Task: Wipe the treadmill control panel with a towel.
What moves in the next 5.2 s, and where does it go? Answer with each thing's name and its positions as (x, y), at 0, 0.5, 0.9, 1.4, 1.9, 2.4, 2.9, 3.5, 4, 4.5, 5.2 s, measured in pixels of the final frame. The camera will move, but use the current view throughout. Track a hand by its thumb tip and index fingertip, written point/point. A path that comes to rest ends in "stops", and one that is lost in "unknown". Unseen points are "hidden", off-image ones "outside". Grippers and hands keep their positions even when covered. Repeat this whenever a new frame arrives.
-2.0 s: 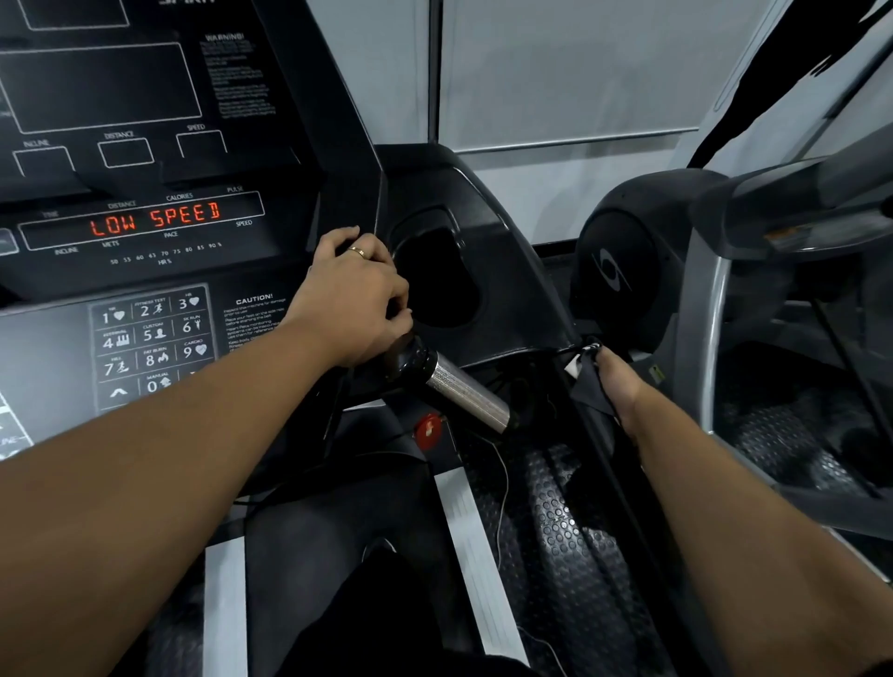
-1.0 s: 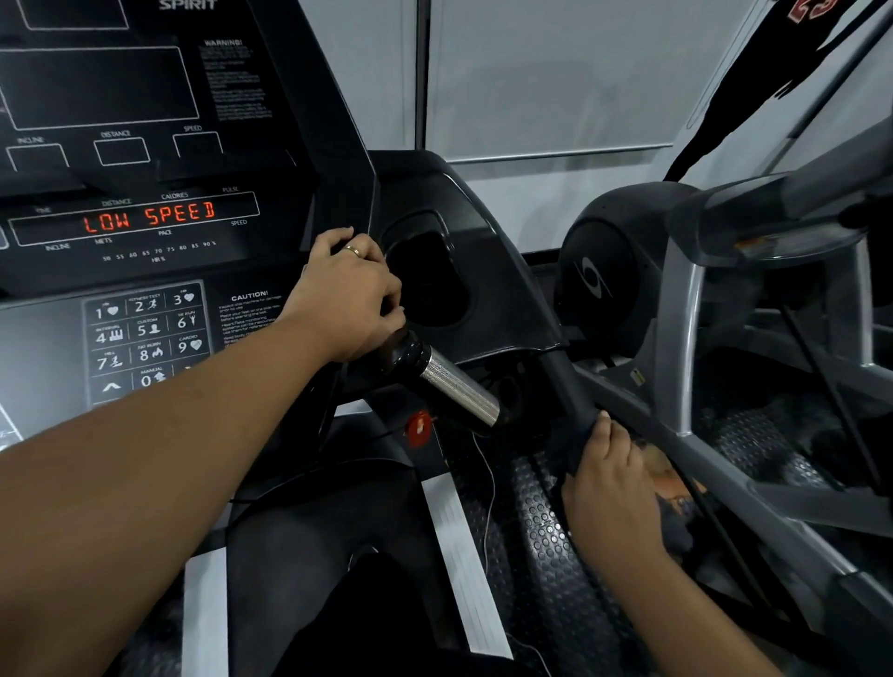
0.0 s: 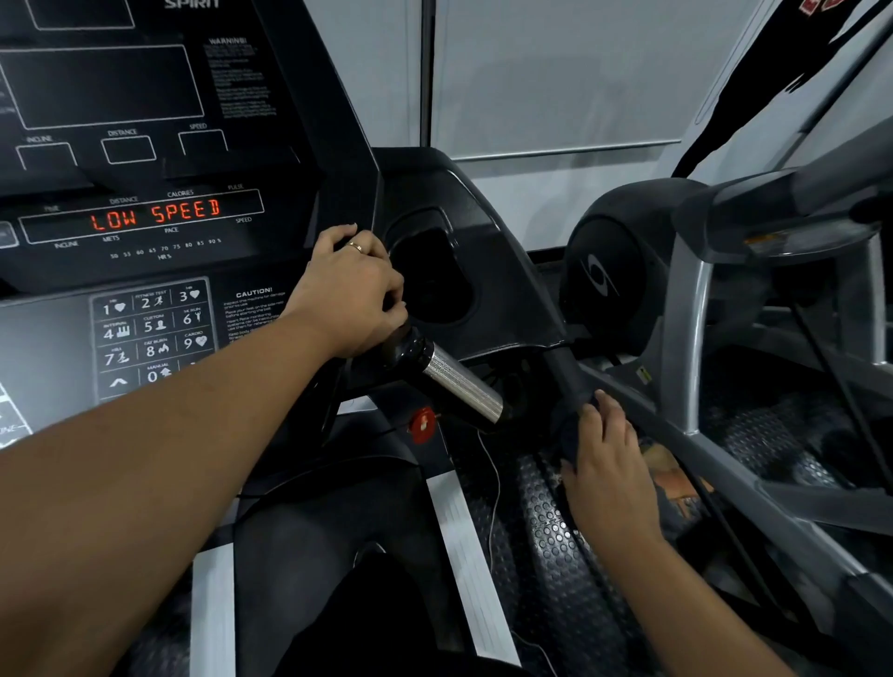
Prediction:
dark grey towel: (568, 433) (553, 370) (593, 465) (630, 399) (565, 410) (608, 464) (566, 420) (562, 383) (560, 373) (557, 371) (589, 470)
left hand: (408, 300)/(394, 309) (406, 300)/(393, 310) (408, 299)/(397, 308) (400, 266)/(397, 272) (540, 378)/(562, 362) (670, 488)/(591, 467) (593, 414)/(573, 431) (590, 396)/(541, 379) (580, 381)/(530, 369) (585, 384)/(529, 366) (627, 467)/(585, 475)
right hand: (569, 468)/(584, 414) (542, 382)/(567, 365) (622, 432)/(619, 413) (661, 378)/(659, 363) (571, 435)/(598, 390) (737, 508)/(715, 464) (780, 526)/(753, 483) (752, 513)/(711, 470) (762, 521)/(717, 471) (760, 527)/(716, 478) (865, 540)/(793, 504)

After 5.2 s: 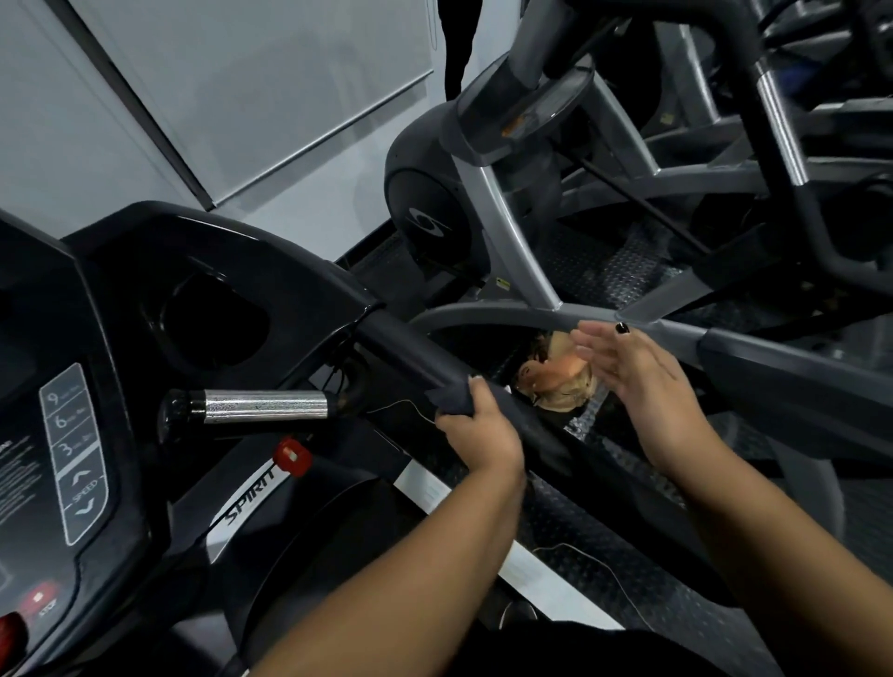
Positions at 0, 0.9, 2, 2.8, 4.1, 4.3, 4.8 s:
dark grey towel: (453, 398) (541, 461) (565, 460) (385, 340) (270, 412) (213, 412) (218, 411)
left hand: (475, 376)/(458, 402) (493, 415)/(540, 431) (385, 322)/(389, 322) (109, 354)/(114, 337) (108, 339)/(108, 322) stops
right hand: (617, 326)/(578, 329) (655, 357)/(613, 359) (567, 477)/(576, 429) (389, 356)/(411, 312) (264, 387)/(255, 410) (201, 378)/(222, 414) (192, 445)/(237, 390)

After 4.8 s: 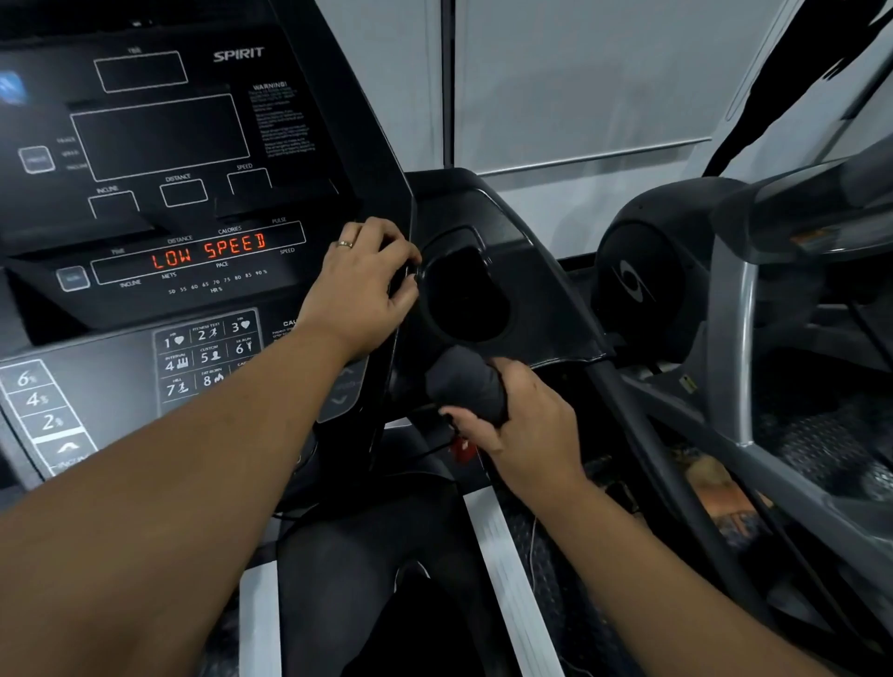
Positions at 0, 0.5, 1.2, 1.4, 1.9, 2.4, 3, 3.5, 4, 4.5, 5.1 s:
dark grey towel: (467, 384) (513, 411) (435, 360) (464, 383) (479, 412) (487, 397) (459, 374) (422, 376) (426, 370) (427, 360) (455, 371)
right hand: (446, 404)/(481, 371) (506, 364)/(502, 414) (408, 383)/(451, 357) (455, 411)/(486, 373) (501, 465)/(491, 358) (471, 426)/(492, 383) (450, 431)/(433, 393) (429, 387)/(426, 369) (419, 395)/(426, 381) (422, 387)/(432, 352) (446, 417)/(445, 388)

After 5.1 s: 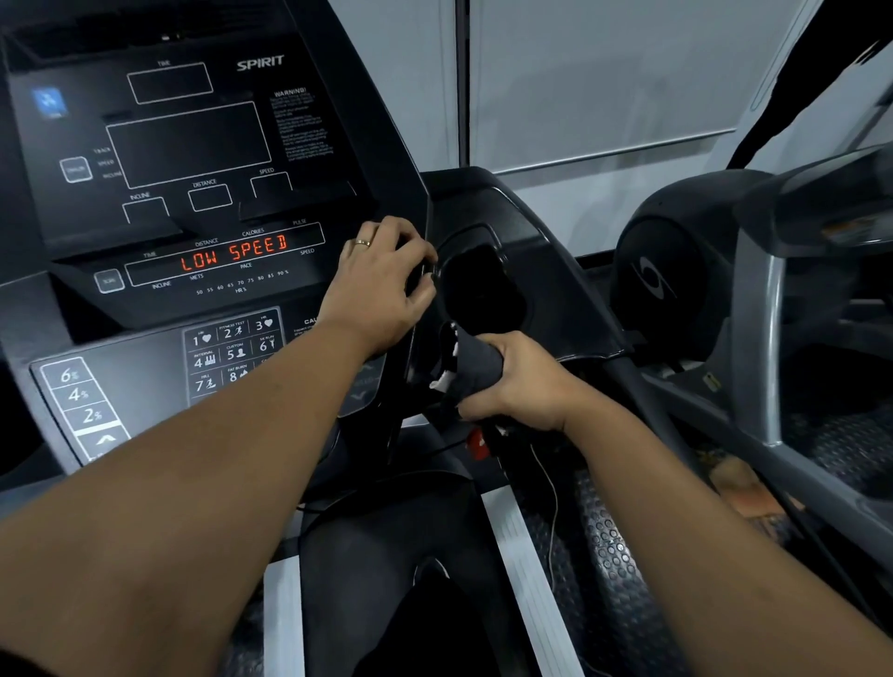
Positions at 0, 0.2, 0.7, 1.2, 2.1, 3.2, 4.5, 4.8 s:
dark grey towel: (472, 367) (500, 380) (528, 412) (436, 381) (492, 377) (470, 365) (463, 361) (510, 398)
right hand: (463, 412)/(461, 384) (465, 421)/(471, 390) (512, 434)/(528, 395) (401, 387)/(429, 357) (468, 368)/(476, 371) (428, 381)/(484, 365) (440, 393)/(446, 361) (492, 408)/(514, 377)

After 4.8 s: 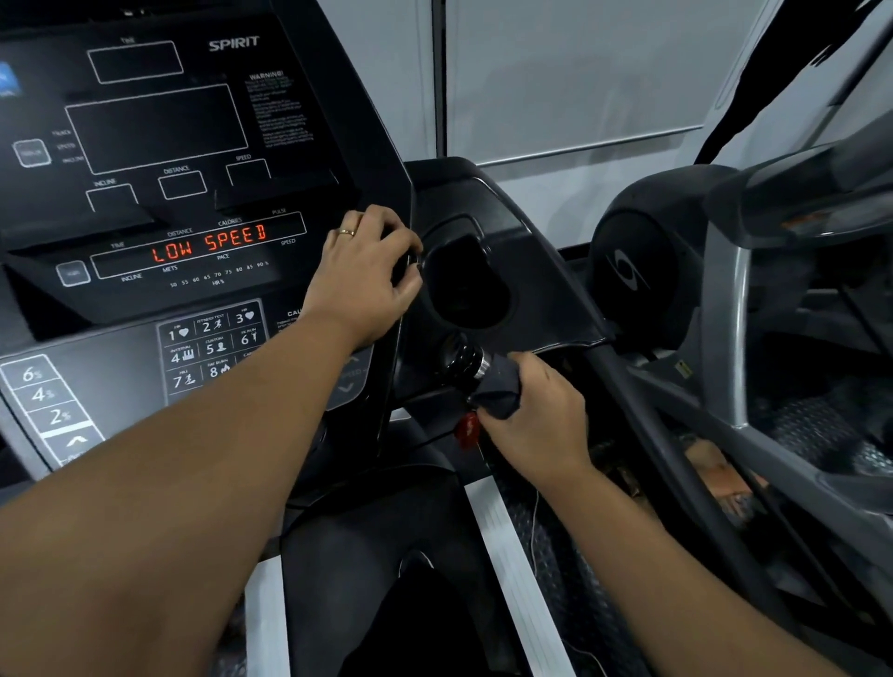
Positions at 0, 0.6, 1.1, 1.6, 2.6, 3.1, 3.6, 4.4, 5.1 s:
dark grey towel: (498, 387) (550, 425) (576, 412) (544, 433) (546, 435) (561, 424) (556, 427) (541, 438) (555, 425)
right hand: (480, 397)/(501, 366) (526, 439)/(551, 384) (618, 398)/(566, 389) (543, 380)/(528, 389) (547, 380)/(530, 387) (556, 372)/(542, 384) (548, 376)/(533, 385) (543, 386)/(529, 392) (555, 379)/(536, 383)

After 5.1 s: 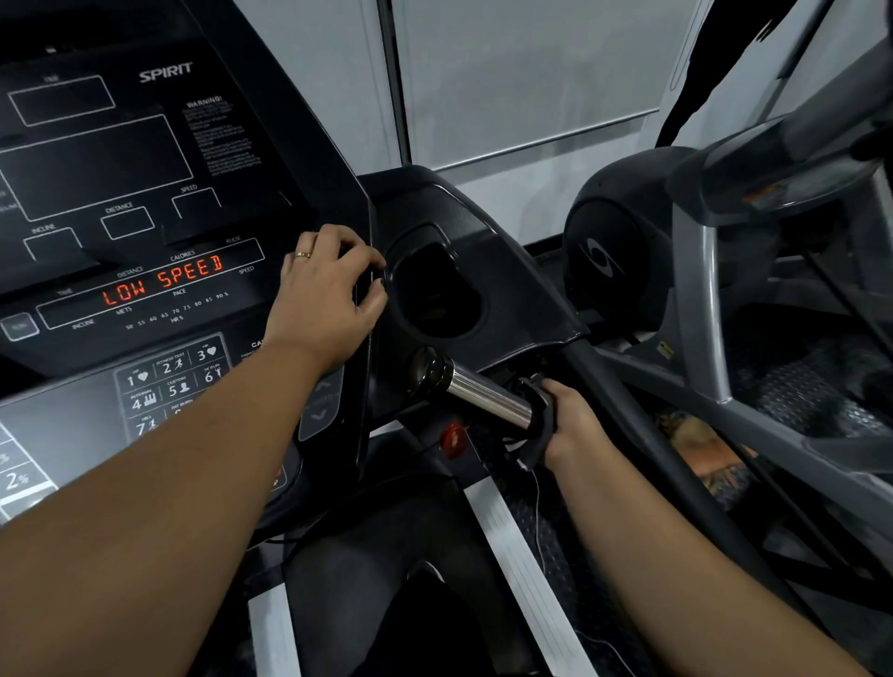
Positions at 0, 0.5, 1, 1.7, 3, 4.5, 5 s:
dark grey towel: (539, 426) (536, 433) (528, 432) (542, 425) (507, 444) (534, 371) (499, 390)
right hand: (534, 379)/(515, 386) (526, 378)/(505, 388) (533, 383)/(508, 391) (531, 379)/(518, 391) (526, 411)/(538, 392) (533, 330)/(550, 334) (481, 427)/(494, 409)

